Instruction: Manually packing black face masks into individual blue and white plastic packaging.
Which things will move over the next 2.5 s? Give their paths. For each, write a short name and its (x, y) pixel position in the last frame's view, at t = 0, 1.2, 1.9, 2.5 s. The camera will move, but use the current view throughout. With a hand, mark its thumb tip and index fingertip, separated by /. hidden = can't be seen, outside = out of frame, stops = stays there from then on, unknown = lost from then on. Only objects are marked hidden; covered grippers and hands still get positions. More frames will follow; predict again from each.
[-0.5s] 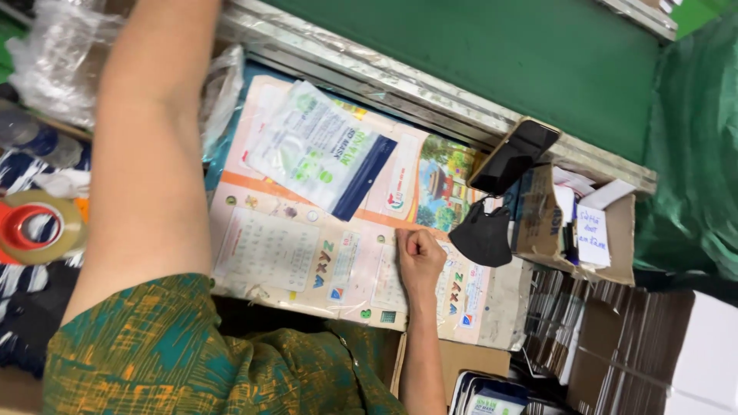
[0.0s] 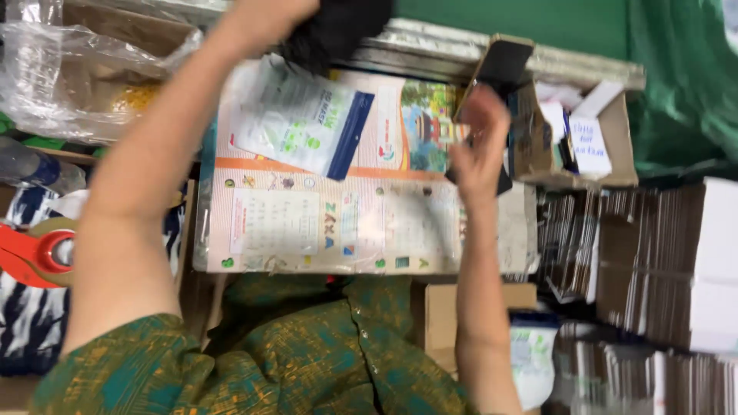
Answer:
stack of black face masks: hidden (406, 116) (411, 163) (410, 172)
right hand: (453, 142)/(480, 98) (424, 154)/(480, 124) (400, 191)/(423, 156) (395, 188)/(416, 152)

